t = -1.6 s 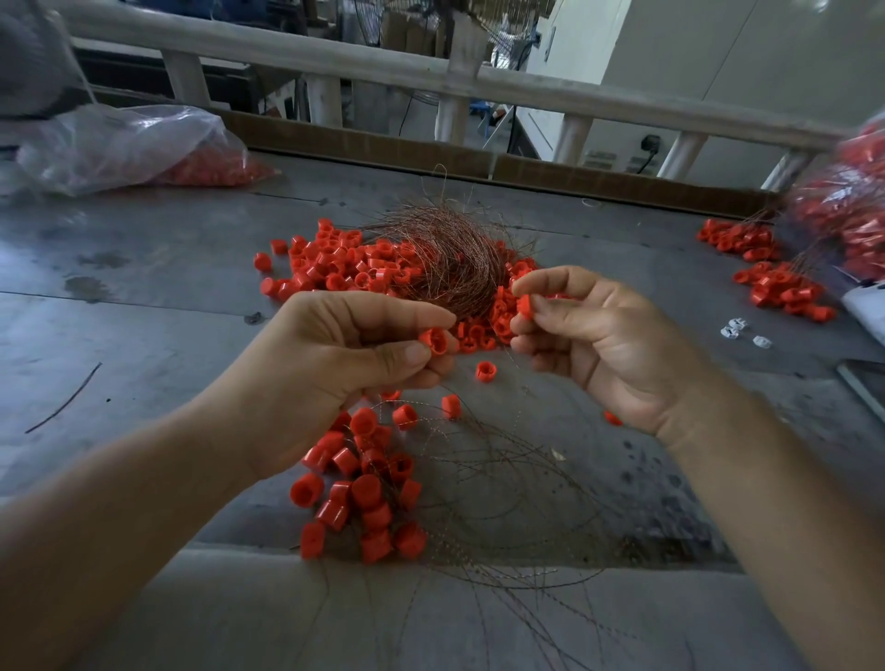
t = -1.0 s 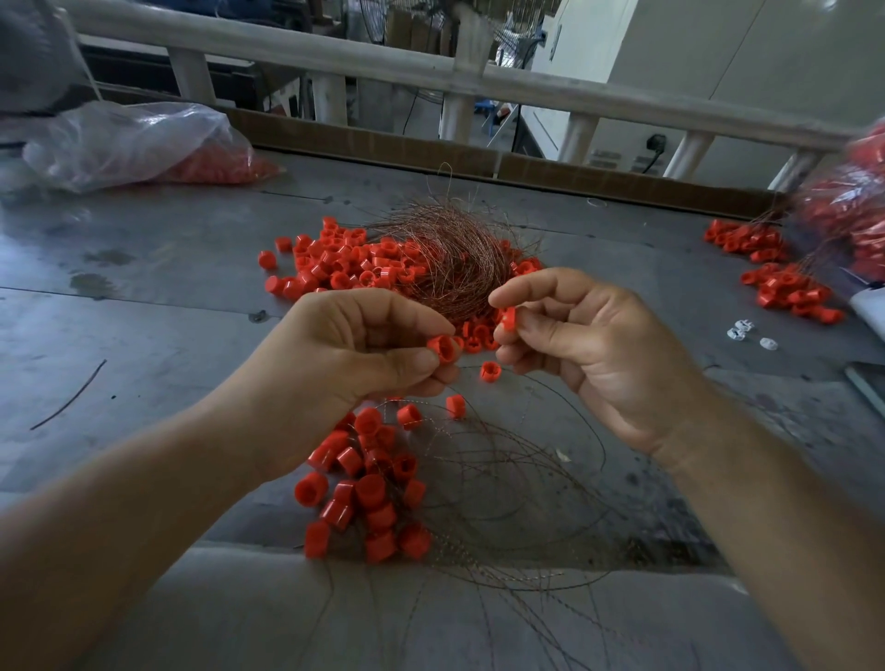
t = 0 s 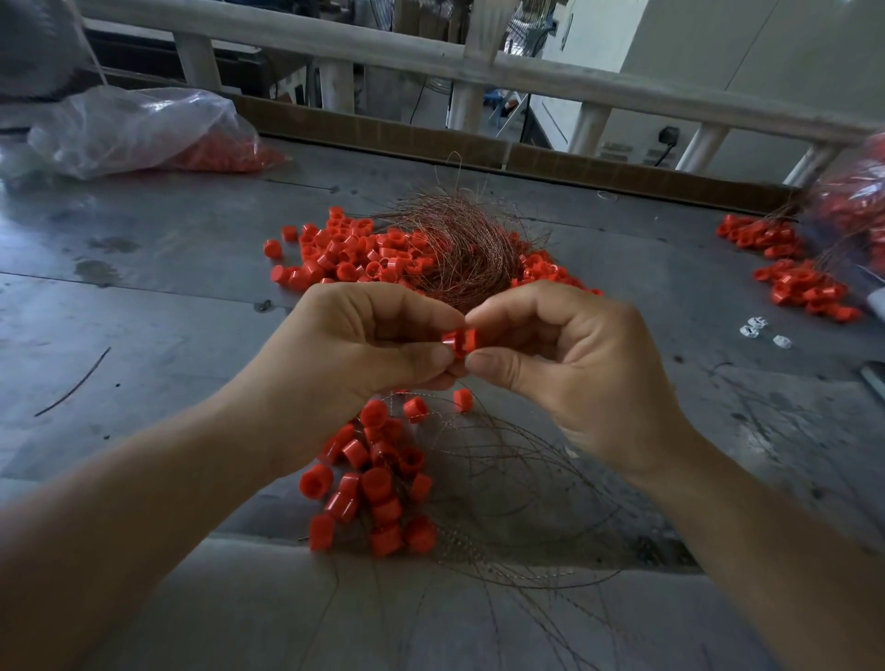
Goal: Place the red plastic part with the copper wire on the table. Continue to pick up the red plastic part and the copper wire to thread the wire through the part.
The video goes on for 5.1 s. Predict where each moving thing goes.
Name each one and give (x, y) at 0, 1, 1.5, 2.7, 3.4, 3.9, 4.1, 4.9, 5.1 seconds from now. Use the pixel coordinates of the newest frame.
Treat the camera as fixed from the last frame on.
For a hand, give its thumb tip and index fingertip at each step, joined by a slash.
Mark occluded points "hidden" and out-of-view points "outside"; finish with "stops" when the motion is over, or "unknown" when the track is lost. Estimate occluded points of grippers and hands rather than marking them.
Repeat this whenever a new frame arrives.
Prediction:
red plastic cap: (452, 343) (457, 360) (459, 365) (475, 378) (375, 412) stops
small red plastic insert: (469, 340) (467, 360) (469, 366) hidden hidden hidden hidden hidden hidden
thin copper wire: (546, 445) (537, 448) (541, 446) (526, 475) (489, 366) (471, 392) (477, 392) (510, 395) (510, 395)
left hand: (450, 374)/(487, 329) (457, 388)/(492, 342) (460, 394)/(494, 366) (494, 417)/(507, 290) (393, 327)/(437, 277) (395, 391)/(418, 351) (419, 400)/(427, 358) (393, 325)/(387, 302) (394, 325)/(383, 318)
right hand: (457, 363)/(458, 318) (454, 377)/(452, 339) (456, 380)/(460, 346) (454, 384)/(453, 379) (502, 320)/(494, 336) (478, 381)/(487, 402) (477, 394)/(491, 412) (572, 247)/(557, 307) (579, 240)/(563, 301)

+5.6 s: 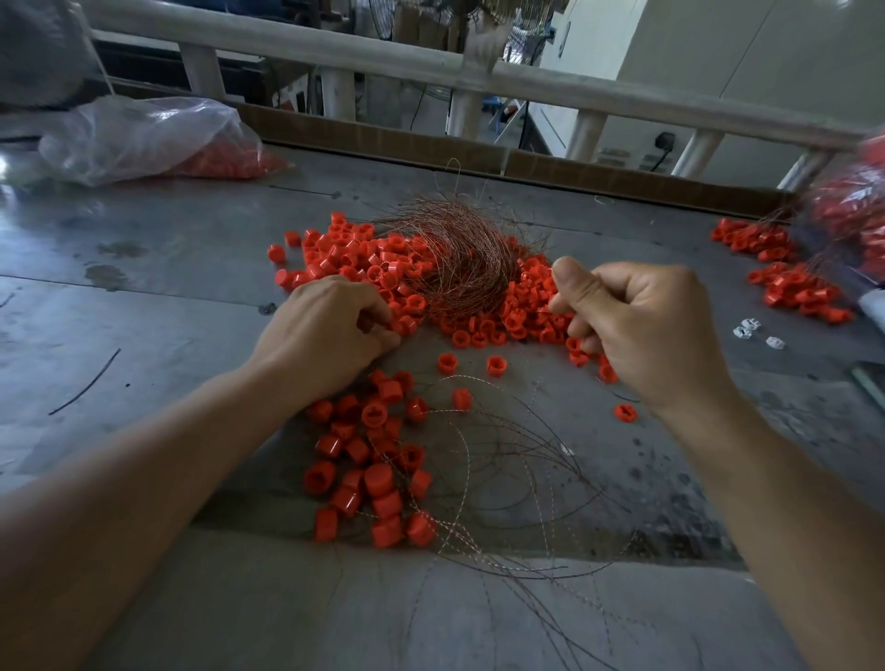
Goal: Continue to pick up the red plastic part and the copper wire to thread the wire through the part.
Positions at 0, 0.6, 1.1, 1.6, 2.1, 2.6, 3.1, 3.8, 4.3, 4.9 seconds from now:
red plastic cap: (371, 321) (404, 317) (407, 320) (408, 320) (410, 329) (484, 386) (470, 335) (454, 329) (453, 322) (447, 325)
thin copper wire: hidden hidden hidden (514, 296) (544, 275) (474, 325) (482, 309) (483, 313) (486, 312) (472, 327)
left hand: (394, 327)/(392, 311) (413, 330)/(422, 315) (419, 332)/(427, 316) (419, 336)/(427, 317) (444, 352)/(459, 326) (495, 406)/(516, 369) (483, 368)/(488, 328) (465, 365)/(474, 317) (454, 357)/(481, 304) (463, 363)/(466, 316)
right hand: (565, 253)/(553, 308) (477, 324)/(473, 305) (487, 311)/(491, 291) (528, 300)/(518, 282) (529, 270)/(549, 255) (467, 318)/(496, 285) (485, 308)/(472, 296) (501, 304)/(488, 306) (501, 306)/(487, 311) (473, 325)/(463, 334)

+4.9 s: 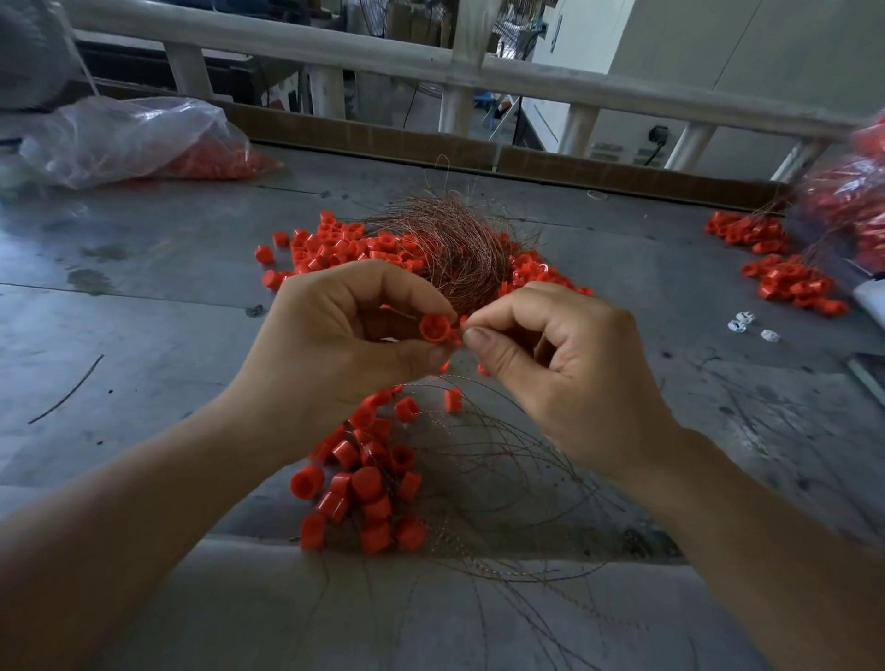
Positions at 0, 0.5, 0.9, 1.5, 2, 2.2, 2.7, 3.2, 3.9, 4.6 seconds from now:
red plastic cap: (436, 328) (455, 322) (451, 322) (459, 335) (453, 335) (453, 337) (455, 339) (453, 340) (448, 341) (446, 341)
thin copper wire: (462, 329) (479, 318) (476, 321) (486, 346) (536, 309) (505, 389) (514, 395) (514, 398) (512, 402) (514, 405)
small red plastic insert: hidden hidden hidden hidden hidden hidden (561, 345) (564, 338) (521, 305) (499, 319)
left hand: (453, 367)/(456, 319) (440, 354)/(476, 293) (462, 347)/(479, 298) (447, 364)/(485, 334) (439, 362)/(474, 328) (439, 364)/(475, 331) (444, 367)/(476, 330) (444, 365)/(474, 332) (436, 366)/(474, 331) (437, 365)/(477, 322)
right hand: (463, 327)/(454, 337) (481, 316)/(474, 328) (480, 321)/(472, 336) (460, 358)/(474, 320) (554, 290)/(555, 294) (553, 309)/(551, 302) (556, 338)/(548, 316) (552, 335)/(557, 319) (525, 307)/(503, 300) (498, 342)/(486, 305)

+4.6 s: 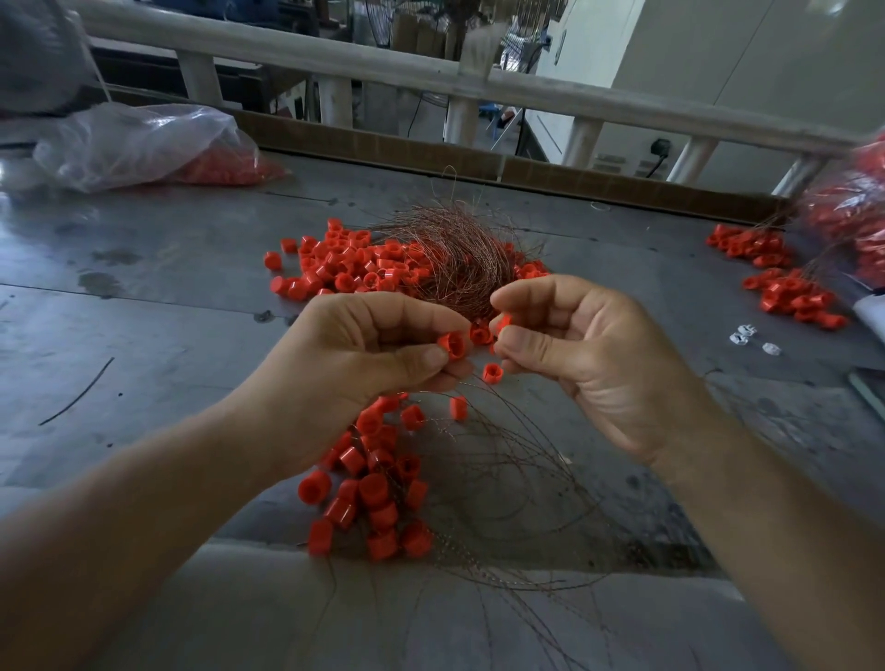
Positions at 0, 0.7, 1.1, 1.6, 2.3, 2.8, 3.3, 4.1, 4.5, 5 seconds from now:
red plastic cap: (452, 346) (450, 345) (453, 351) (453, 366) (452, 375) (465, 385) (464, 386) (454, 356) (417, 305) (351, 421)
thin copper wire: (517, 410) (515, 416) (515, 425) (512, 443) (516, 446) hidden hidden hidden (443, 401) (468, 372)
small red plastic insert: (503, 325) (462, 344) (462, 351) (459, 366) (459, 375) hidden hidden hidden hidden hidden
left hand: (443, 369)/(483, 328) (447, 371)/(478, 332) (447, 374)/(483, 331) (451, 384)/(484, 348) (451, 395)/(478, 343) (504, 410)/(492, 305) (499, 423)/(499, 289) (468, 379)/(478, 298) (420, 322)/(457, 295) (384, 334)/(393, 295)
right hand: (503, 348)/(491, 311) (452, 367)/(446, 321) (449, 368)/(452, 326) (444, 384)/(446, 349) (439, 399)/(445, 352) (436, 393)/(440, 385) (441, 398)/(438, 383) (434, 399)/(429, 323) (459, 347)/(458, 321) (473, 342)/(472, 349)

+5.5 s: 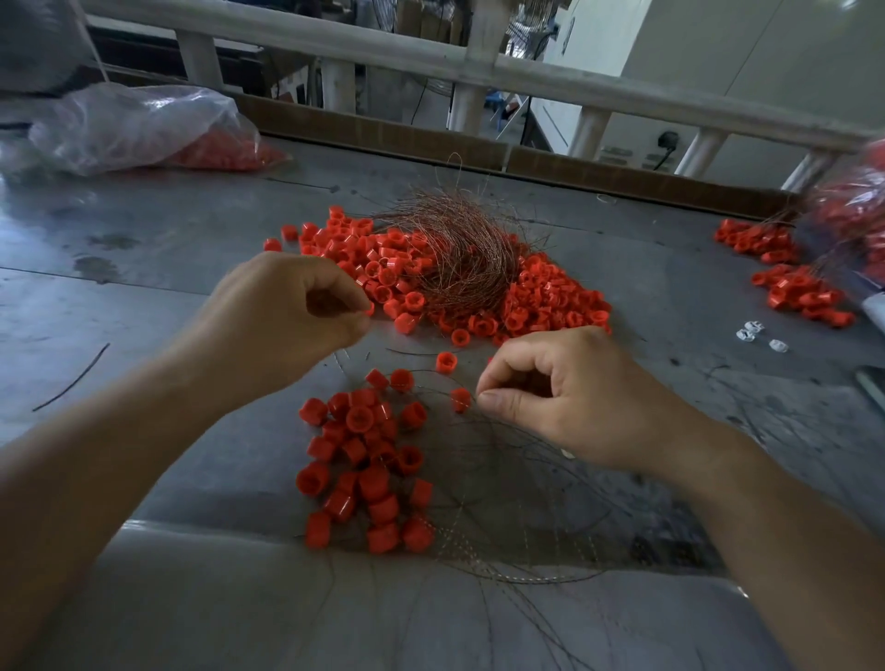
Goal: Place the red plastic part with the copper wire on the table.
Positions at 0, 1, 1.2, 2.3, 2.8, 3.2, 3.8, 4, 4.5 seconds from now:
thin copper wire: (470, 398) (539, 446) (539, 446) (539, 446) (539, 446) (539, 446) (539, 446) (539, 446) hidden
red plastic cap: hidden (373, 295) (371, 298) (395, 316) (403, 332) (369, 319) (383, 317) (388, 316) (402, 314)
thin copper wire: hidden hidden hidden (486, 303) (461, 333) (447, 315) (443, 277) (442, 269) (480, 302)
left hand: (376, 322)/(378, 315) (380, 299)/(385, 290) (383, 299)/(387, 290) (400, 319)/(435, 306) (463, 352)/(468, 346) (426, 315)/(432, 334) (434, 272)/(444, 253) (429, 276)/(438, 289) (467, 319)/(482, 307)
right hand: (464, 399)/(467, 407) (478, 325)/(478, 293) (456, 341)/(468, 293) (497, 301)/(491, 295) (465, 325)/(472, 313) (482, 309)/(481, 301) (487, 320)/(518, 267) (524, 319)/(544, 212) (502, 298)/(495, 288)

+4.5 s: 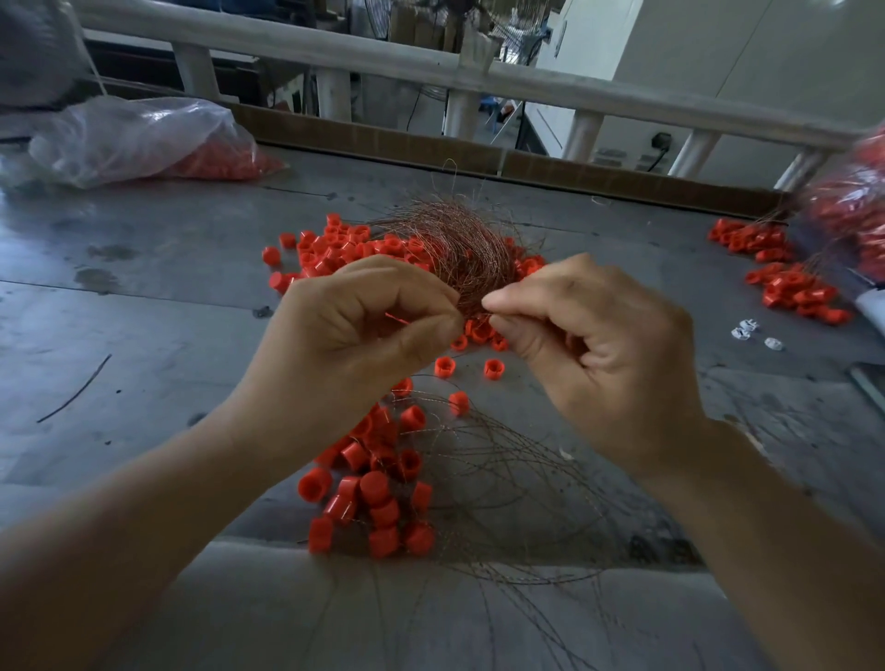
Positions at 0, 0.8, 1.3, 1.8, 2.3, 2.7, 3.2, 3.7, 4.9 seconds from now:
red plastic cap: (397, 320) (443, 342) (456, 335) (464, 330) (462, 332) (464, 328) (457, 331) (458, 340) (454, 342)
thin copper wire: (473, 307) (485, 332) (478, 336) (488, 335) (485, 338) (488, 344) (534, 298) (506, 395) (510, 410)
small red plastic insert: hidden hidden hidden hidden hidden hidden (543, 349) (543, 353) (498, 322)
left hand: (460, 324)/(474, 312) (466, 368)/(471, 330) (470, 366)/(487, 313) (447, 355)/(491, 285) (450, 354)/(486, 282) (463, 357)/(489, 304) (459, 353)/(482, 311) (461, 365)/(485, 329) (445, 365)/(485, 323)
right hand: (494, 302)/(487, 292) (490, 324)/(493, 326) (474, 342)/(478, 344) (483, 337)/(488, 337) (482, 345)/(481, 344) (470, 358)/(504, 324) (553, 270)/(564, 290) (539, 359)/(535, 343) (500, 332)/(477, 303)

